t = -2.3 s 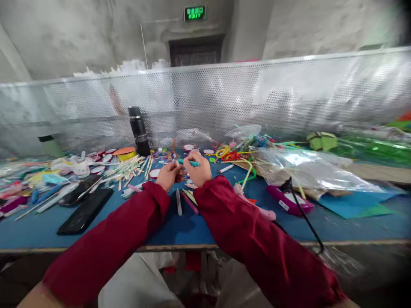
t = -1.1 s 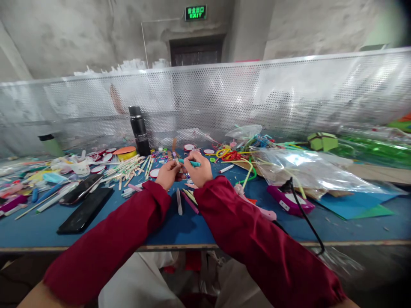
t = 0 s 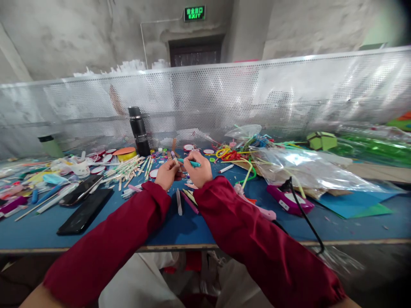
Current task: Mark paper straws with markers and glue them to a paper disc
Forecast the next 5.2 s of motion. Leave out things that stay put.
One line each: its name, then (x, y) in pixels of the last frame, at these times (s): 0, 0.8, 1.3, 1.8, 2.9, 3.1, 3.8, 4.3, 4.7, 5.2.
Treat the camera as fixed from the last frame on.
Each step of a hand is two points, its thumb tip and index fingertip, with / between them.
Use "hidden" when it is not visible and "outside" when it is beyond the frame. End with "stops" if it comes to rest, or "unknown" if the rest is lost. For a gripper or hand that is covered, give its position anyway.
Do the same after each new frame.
teal marker: (192, 163) (192, 165) (198, 156) (199, 158) (193, 170) stops
right hand: (186, 160)/(188, 164) (185, 161)/(187, 166) (191, 156)/(192, 154) (192, 153)/(190, 156) (184, 165)/(186, 168) stops

